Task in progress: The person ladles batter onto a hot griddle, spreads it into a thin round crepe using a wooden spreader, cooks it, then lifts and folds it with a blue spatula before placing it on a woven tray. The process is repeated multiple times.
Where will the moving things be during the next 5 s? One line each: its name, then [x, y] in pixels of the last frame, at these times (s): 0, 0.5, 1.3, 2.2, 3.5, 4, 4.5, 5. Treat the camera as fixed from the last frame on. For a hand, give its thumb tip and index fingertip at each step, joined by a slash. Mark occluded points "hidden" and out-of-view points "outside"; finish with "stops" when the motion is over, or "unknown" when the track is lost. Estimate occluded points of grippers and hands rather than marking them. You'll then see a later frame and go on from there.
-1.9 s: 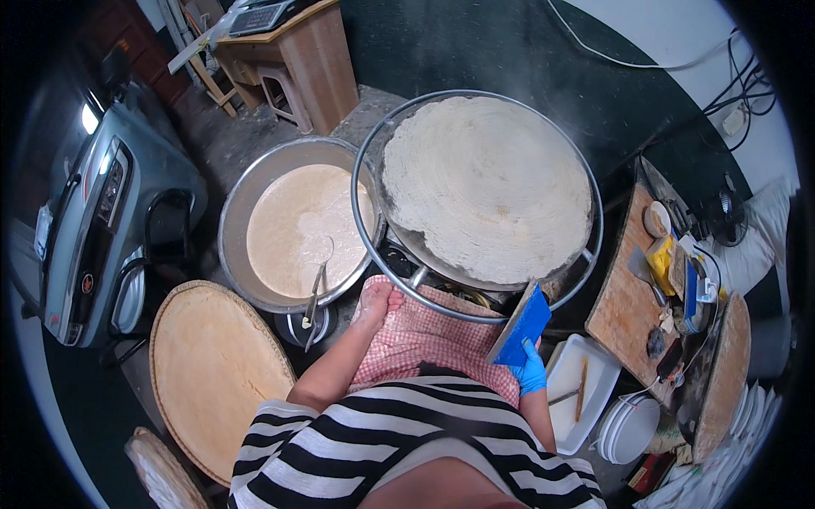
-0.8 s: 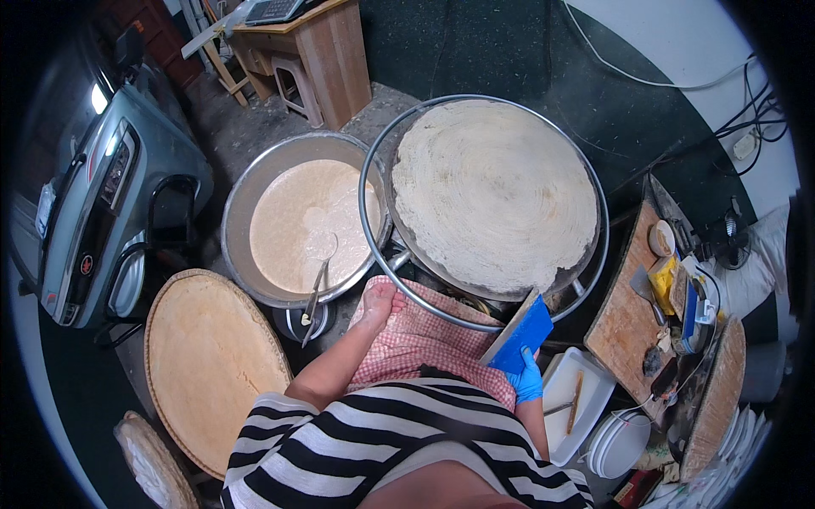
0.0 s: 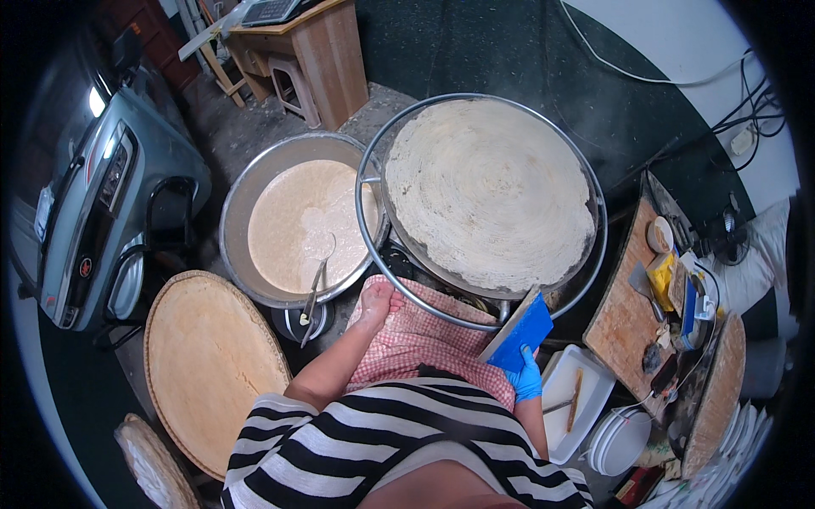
blue spatula: [518, 330] [519, 331] [517, 328] [519, 331] [418, 259] [402, 233] [397, 210] [395, 201]
left hand: [390, 282]/[396, 289] [389, 281]/[397, 289] [382, 266]/[391, 274] [392, 261]/[398, 268] [397, 277]/[399, 279] [434, 298]/[434, 299] [401, 267]/[406, 275] [392, 253]/[400, 263]
right hand: [523, 346]/[529, 332] [525, 346]/[530, 333] [524, 345]/[529, 332] [522, 348]/[528, 333] [440, 273]/[429, 258] [421, 250]/[416, 240] [413, 221]/[412, 218] [412, 210]/[412, 208]

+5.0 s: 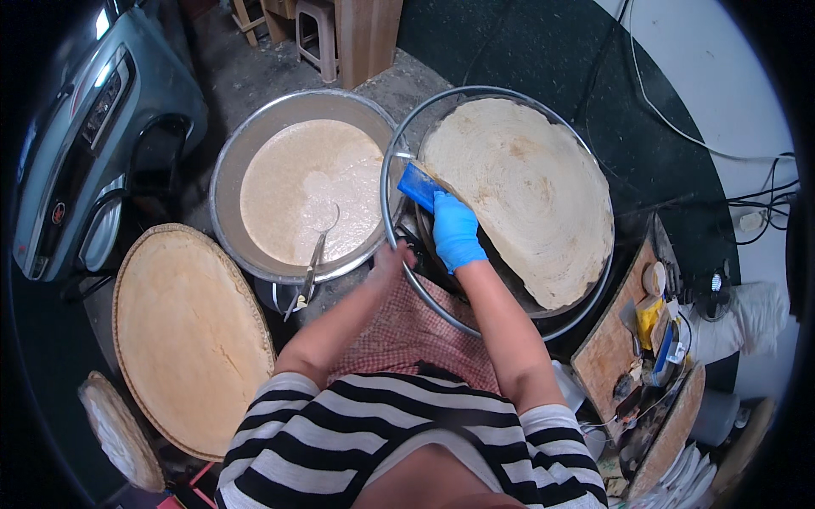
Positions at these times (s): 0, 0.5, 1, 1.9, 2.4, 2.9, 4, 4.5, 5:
blue spatula: [425, 191] [429, 180] [445, 174] [488, 157] [469, 180] [496, 162] [491, 246] [488, 283] [482, 300]
thin round crepe: [520, 193] [524, 194] [533, 193] [548, 189] [536, 188] [551, 187] [536, 174] [513, 174] [502, 188]
left hand: [404, 241]/[410, 252] [403, 240]/[405, 247] [404, 246]/[407, 254] [463, 337]/[462, 344] [408, 306]/[416, 315] [403, 303]/[409, 309] [426, 234]/[425, 228] [395, 230]/[394, 215] [410, 218]/[432, 204]
right hand: [441, 205]/[441, 202] [443, 193]/[443, 192] [459, 189]/[458, 190] [508, 156]/[506, 158] [487, 182]/[488, 178] [518, 161]/[523, 152] [497, 261]/[502, 245] [485, 303]/[493, 280] [481, 318]/[488, 297]

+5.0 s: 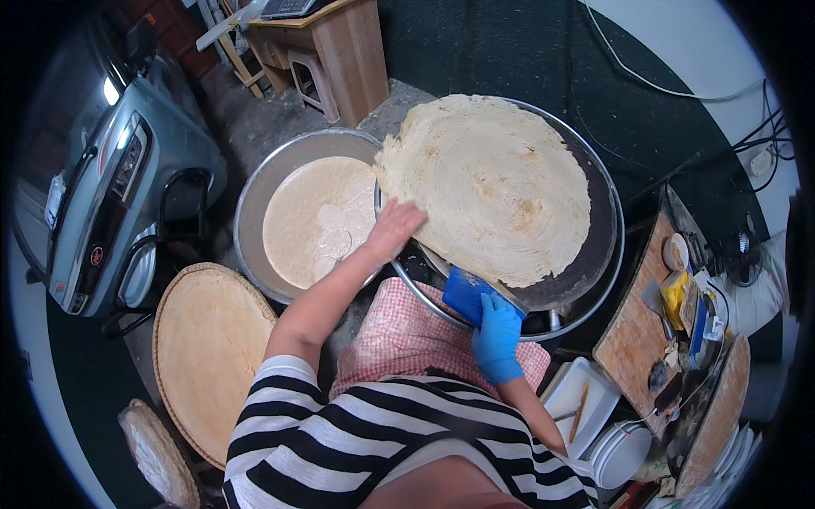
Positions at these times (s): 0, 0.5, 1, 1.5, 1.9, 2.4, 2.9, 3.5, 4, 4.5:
blue spatula: [481, 299] [540, 349] [580, 314] [552, 291] [517, 287] [505, 287] [504, 299] [493, 299] stops
thin round crepe: [486, 188] [477, 211] [356, 240] [194, 350] [216, 363] [224, 376] [221, 362] stops
left hand: [405, 232]/[422, 215] [530, 275]/[536, 265] [292, 188]/[293, 171] [184, 408]/[179, 400] [213, 428]/[214, 430] [262, 386]/[259, 387] [258, 335]/[240, 327] [244, 323]/[233, 319] [224, 331]/[222, 330] [221, 289]/[212, 290]
right hand: [483, 318]/[487, 295] [540, 370]/[543, 354] [574, 325]/[584, 309] [551, 307]/[563, 285] [531, 302]/[539, 282] [524, 306]/[534, 287] [521, 320]/[533, 301] [510, 325]/[519, 306] stops

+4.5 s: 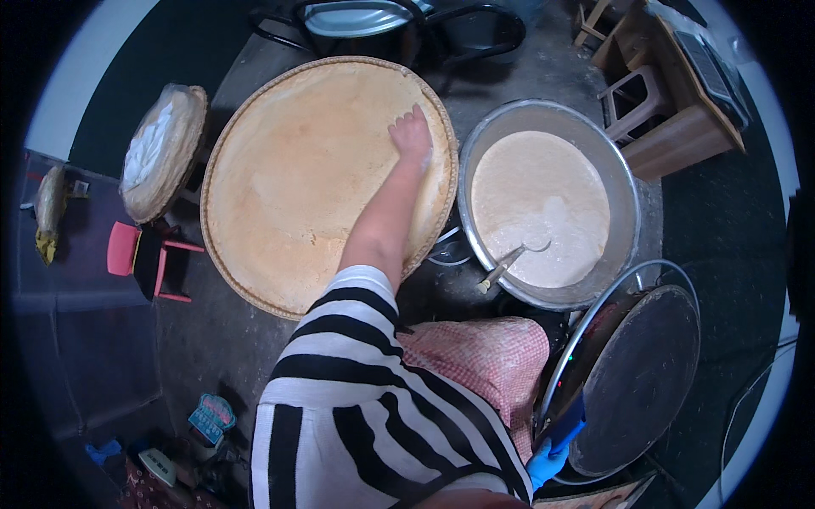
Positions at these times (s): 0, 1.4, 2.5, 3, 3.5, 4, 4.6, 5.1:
blue spatula: [569, 421] [664, 412] outside stops
metal ladle: [511, 258] [513, 251] [522, 260] [535, 246] [527, 253] [545, 249] [541, 266] [546, 252]
T-shaped wooden spreader: [468, 501] [468, 501] [468, 501] [468, 500] [467, 502] [467, 502] [467, 505] outside
left hand: [423, 129]/[414, 118] [492, 259]/[492, 234] [510, 259]/[507, 265] [498, 262]/[494, 246] [491, 261]/[488, 251] [512, 262]/[511, 249] [509, 268]/[504, 271] [506, 253]/[513, 260]
right hand: [547, 440]/[561, 437] [651, 406]/[649, 405] [448, 476]/[445, 472] [441, 487]/[436, 485] [443, 493]/[437, 491] [443, 493]/[436, 490] [439, 499]/[433, 496] [437, 502]/[426, 496]

